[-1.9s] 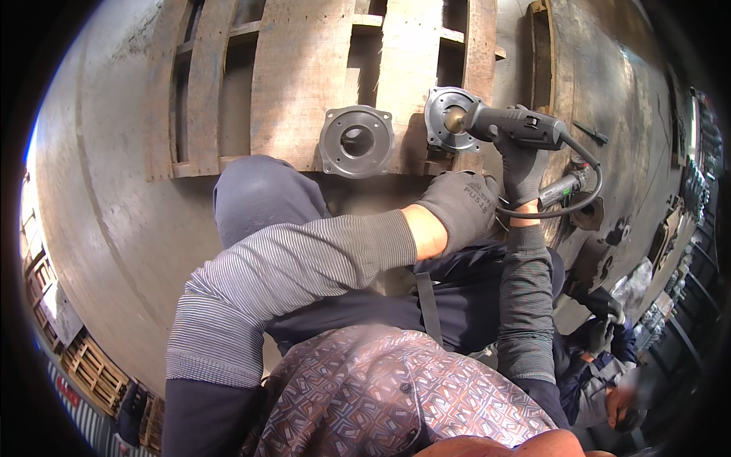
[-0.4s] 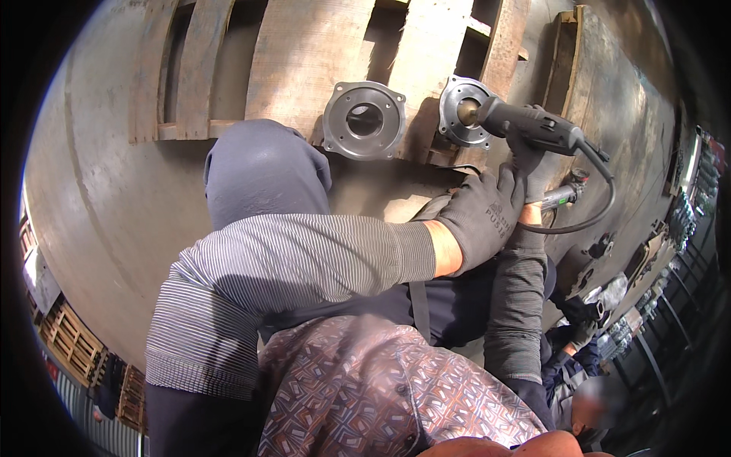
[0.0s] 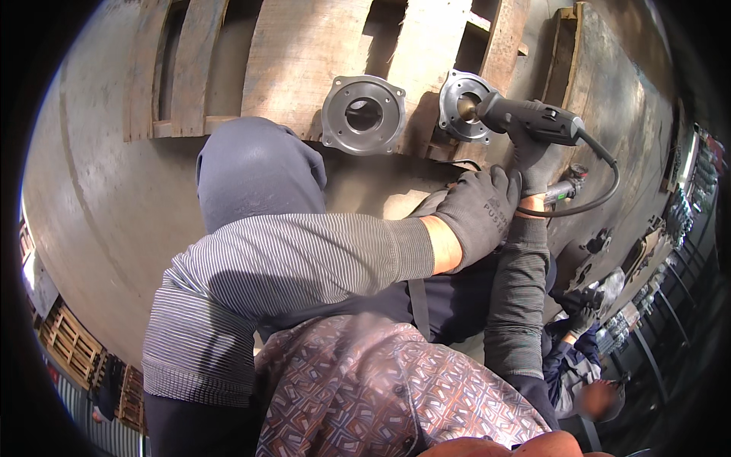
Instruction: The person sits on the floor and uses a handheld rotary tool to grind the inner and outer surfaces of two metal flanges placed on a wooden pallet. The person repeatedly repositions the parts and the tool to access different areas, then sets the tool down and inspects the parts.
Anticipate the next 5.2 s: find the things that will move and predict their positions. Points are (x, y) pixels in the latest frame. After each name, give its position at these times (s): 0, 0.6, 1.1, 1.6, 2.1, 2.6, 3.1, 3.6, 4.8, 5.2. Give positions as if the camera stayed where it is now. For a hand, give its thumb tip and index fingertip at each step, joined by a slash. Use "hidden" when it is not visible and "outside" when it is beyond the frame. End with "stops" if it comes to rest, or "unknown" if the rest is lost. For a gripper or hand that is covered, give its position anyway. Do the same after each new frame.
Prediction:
left hand: (496, 219)/(503, 172) (497, 210)/(506, 168) (505, 168)/(507, 125) (483, 192)/(493, 157) (470, 194)/(475, 167) (472, 188)/(475, 155) (477, 189)/(476, 159) (479, 191)/(479, 160) (477, 195)/(470, 179) (480, 198)/(471, 182)

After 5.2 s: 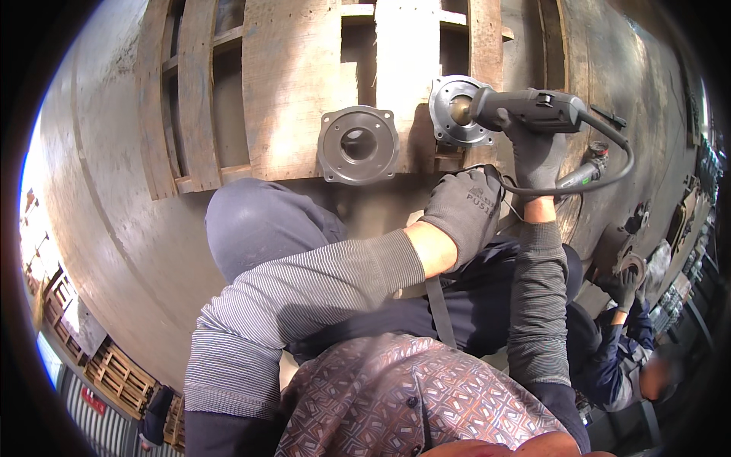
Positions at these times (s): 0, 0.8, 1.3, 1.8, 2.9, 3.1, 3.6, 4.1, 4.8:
grey rotary grinder with wire brush: (524, 111) (503, 108) (516, 110) (532, 107) (520, 93) (519, 91) (511, 83) (517, 81) (524, 85)
left hand: (486, 206)/(476, 191) (485, 210)/(483, 190) (487, 212)/(483, 197) (482, 215)/(478, 203) (473, 221)/(473, 203) (473, 222)/(469, 217) (475, 213)/(477, 185) (478, 211)/(481, 180) (476, 218)/(481, 194)
right hand: (500, 114)/(521, 99) (484, 114)/(502, 102) (491, 111)/(516, 98) (505, 111)/(530, 94) (496, 100)/(516, 92) (496, 97)/(519, 90) (491, 89)/(507, 82) (500, 82)/(522, 72) (507, 88)/(529, 77)

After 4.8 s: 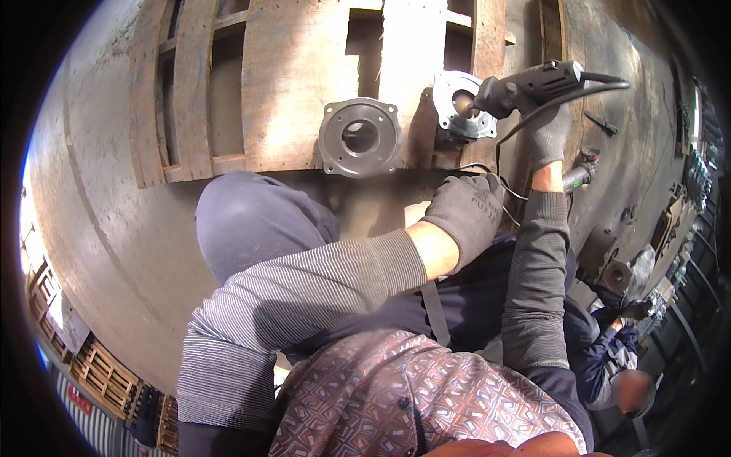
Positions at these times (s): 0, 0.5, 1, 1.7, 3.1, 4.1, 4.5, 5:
grey rotary grinder with wire brush: (527, 88) (536, 87) (557, 84) (608, 192) (535, 181) (519, 129) (515, 126) (527, 120)
left hand: (477, 214)/(481, 192) (485, 217)/(477, 191) (477, 208)/(475, 179) (448, 80)/(444, 75) (446, 84)/(451, 82) (496, 18)/(483, 11) (524, 23)/(516, 13) (533, 39)/(514, 19)
right hand: (511, 90)/(532, 81) (511, 88)/(530, 78) (537, 82)/(558, 77) (608, 199)/(609, 186) (512, 179)/(550, 159) (499, 129)/(526, 115) (485, 126)/(517, 111) (501, 115)/(521, 107)

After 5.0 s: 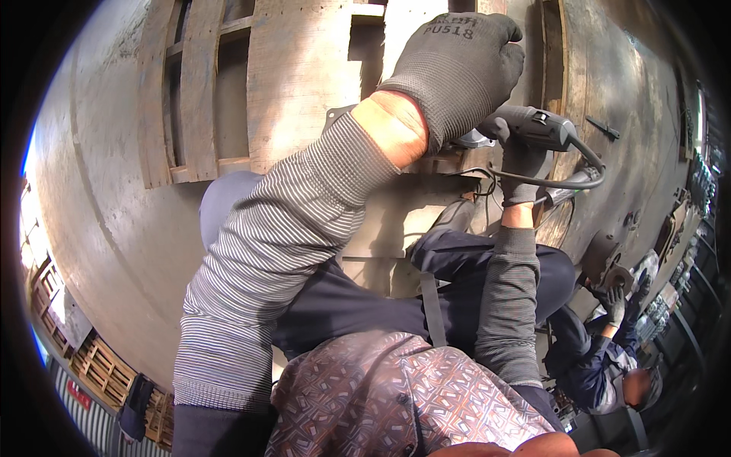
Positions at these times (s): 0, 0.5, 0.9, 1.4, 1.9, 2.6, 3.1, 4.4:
grey rotary grinder with wire brush: (525, 126) (537, 124) (554, 135) (573, 150) (556, 171) (597, 279) (588, 256) (585, 244)
left hand: (522, 45)/(505, 25) (518, 46)/(508, 39) (489, 51)/(477, 39) (499, 157)/(477, 163) (576, 194)/(559, 205) (565, 290)/(567, 279) (552, 281)/(554, 251) (455, 135)/(434, 120)
right hand: (499, 120)/(520, 112) (507, 119)/(531, 110) (532, 131)/(557, 124) (554, 138)/(590, 139) (544, 174)/(573, 158) (625, 290)/(618, 235) (616, 249)/(600, 219) (615, 230)/(593, 208)

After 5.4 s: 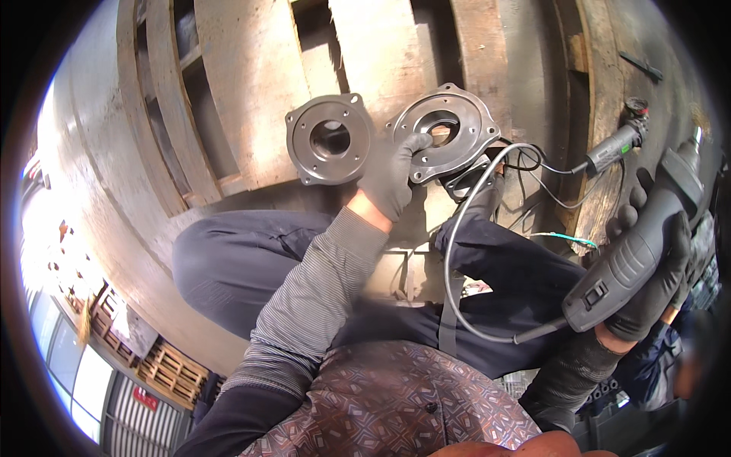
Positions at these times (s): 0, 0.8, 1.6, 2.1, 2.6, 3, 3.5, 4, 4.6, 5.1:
grey rotary grinder with wire brush: (640, 238) (635, 231) (639, 235) (620, 238) (537, 238) (501, 222) (496, 217) (518, 221) (548, 219) (515, 235)
metal flanged housing: (443, 134) (440, 133) (435, 103) (435, 121) (429, 117) stops
left hand: (419, 163)/(426, 136) (425, 136)/(432, 131) (422, 154)/(417, 138) (398, 169)/(403, 143) (453, 221)/(454, 195) (496, 285)/(494, 226) (469, 283)/(511, 250) (504, 304)/(514, 245) (482, 261)/(504, 247) (482, 283)/(513, 265)
right hand: (680, 218)/(646, 176) (676, 209)/(635, 173) (675, 221)/(646, 183) (659, 213)/(626, 182) (563, 192)/(522, 193) (531, 169)/(492, 170) (547, 151)/(502, 140) (558, 155)/(528, 141) (591, 175)/(534, 131) (531, 178)/(491, 171)

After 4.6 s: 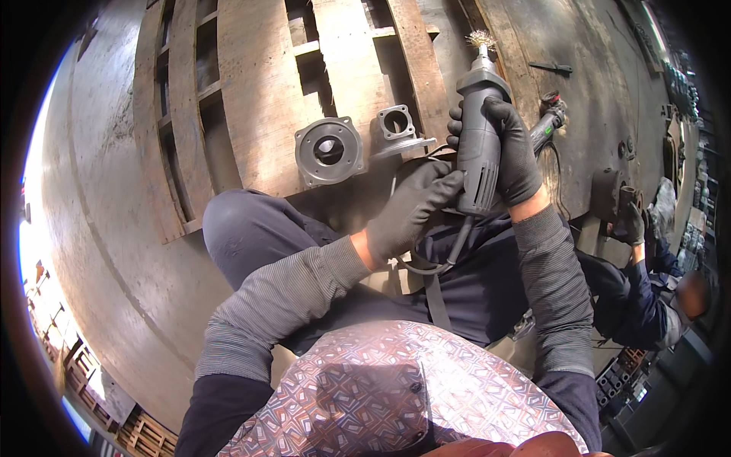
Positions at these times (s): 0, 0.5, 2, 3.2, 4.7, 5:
grey rotary grinder with wire brush: (481, 139) (467, 162) (433, 152) (475, 125) (461, 112) (456, 110)
left hand: (449, 165)/(463, 174) (456, 192)/(473, 181) (433, 142)/(464, 158) (483, 150)/(478, 104) (464, 109)/(453, 86) (457, 105)/(447, 84)
right hand: (491, 102)/(460, 104) (465, 125)/(443, 138) (442, 156)/(436, 114) (468, 120)/(471, 89) (475, 139)/(484, 106) (469, 138)/(478, 105)

